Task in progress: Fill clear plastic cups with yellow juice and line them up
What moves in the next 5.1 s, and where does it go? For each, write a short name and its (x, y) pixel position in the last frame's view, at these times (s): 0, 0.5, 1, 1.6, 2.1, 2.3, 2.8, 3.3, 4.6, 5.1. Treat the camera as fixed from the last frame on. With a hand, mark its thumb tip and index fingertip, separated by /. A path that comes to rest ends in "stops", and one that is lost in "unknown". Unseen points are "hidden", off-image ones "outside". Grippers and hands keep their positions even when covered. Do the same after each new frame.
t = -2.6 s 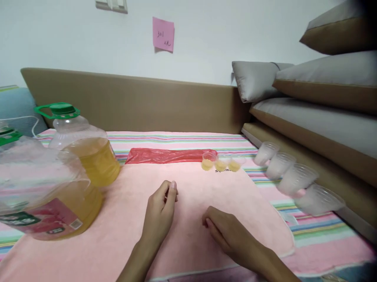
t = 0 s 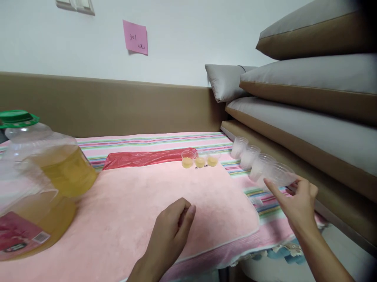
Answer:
stack of clear plastic cups: (277, 176) (174, 177) (166, 192) (167, 199) (169, 201) (171, 201) (173, 196) (199, 175) (277, 183) (278, 183)
single clear plastic cup: hidden hidden hidden (167, 201) (164, 203) (163, 203) (153, 196) (152, 195) (164, 194) (164, 194)
left hand: (194, 206)/(189, 221) (165, 194)/(147, 178) (173, 209)/(162, 185) (166, 210)/(170, 191) (163, 213)/(168, 191) (162, 213)/(166, 190) (154, 209)/(148, 182) (152, 203)/(148, 180) (157, 187)/(154, 173) (154, 186)/(152, 174)
right hand: (267, 180)/(286, 175) (174, 187)/(185, 170) (171, 201)/(176, 179) (179, 207)/(172, 186) (178, 211)/(172, 189) (177, 211)/(171, 188) (178, 210)/(175, 186) (199, 183)/(206, 168) (270, 182)/(288, 184) (270, 183)/(288, 185)

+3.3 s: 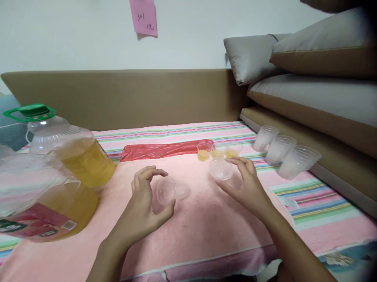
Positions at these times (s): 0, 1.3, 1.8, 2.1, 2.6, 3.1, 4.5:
stack of clear plastic cups: (222, 171) (322, 181) (323, 181) (317, 182) stops
single clear plastic cup: (168, 191) (180, 190) stops
left hand: (169, 199)/(163, 174) (173, 182)/(169, 167) (169, 180)/(167, 168) (168, 180)/(166, 168) (155, 174)/(154, 168) (144, 181)/(143, 182) (146, 189)/(147, 187)
right hand: (219, 178)/(226, 161) (307, 179)/(331, 182) (306, 180)/(331, 182) (303, 180)/(329, 182) (326, 171)/(337, 165) (176, 199)/(191, 172) (185, 197)/(192, 180)

